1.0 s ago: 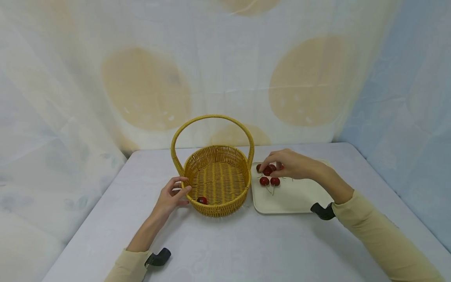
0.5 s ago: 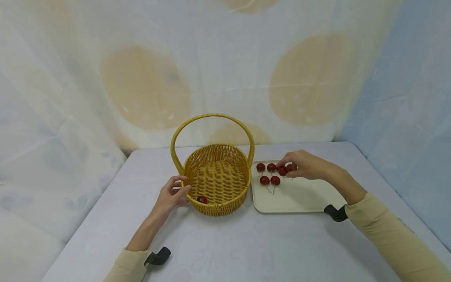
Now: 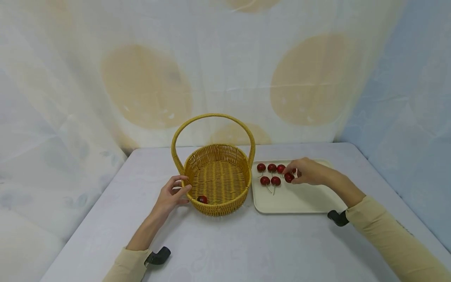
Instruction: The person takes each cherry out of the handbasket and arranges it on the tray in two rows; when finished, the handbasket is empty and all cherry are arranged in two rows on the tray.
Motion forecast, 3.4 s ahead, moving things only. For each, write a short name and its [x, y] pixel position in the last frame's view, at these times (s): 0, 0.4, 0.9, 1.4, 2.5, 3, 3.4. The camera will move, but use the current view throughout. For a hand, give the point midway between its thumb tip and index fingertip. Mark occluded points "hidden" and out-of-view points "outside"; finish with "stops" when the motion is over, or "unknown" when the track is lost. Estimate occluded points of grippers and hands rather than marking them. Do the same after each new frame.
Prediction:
right hand: [289, 179] [288, 181] [285, 183] [284, 180] [254, 170] [235, 173] [227, 177]

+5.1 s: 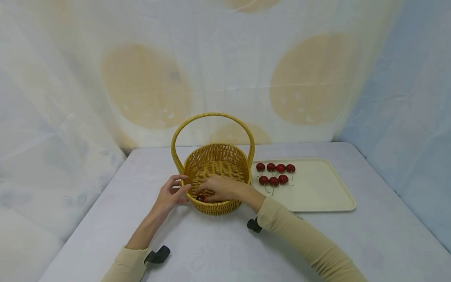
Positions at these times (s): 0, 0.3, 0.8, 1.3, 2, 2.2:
dark red cherry: [202, 198] [202, 199] [202, 198] [203, 198] [206, 191] [209, 188]
right hand: [201, 199] [201, 200] [202, 201] [203, 201] [206, 193] [209, 189]

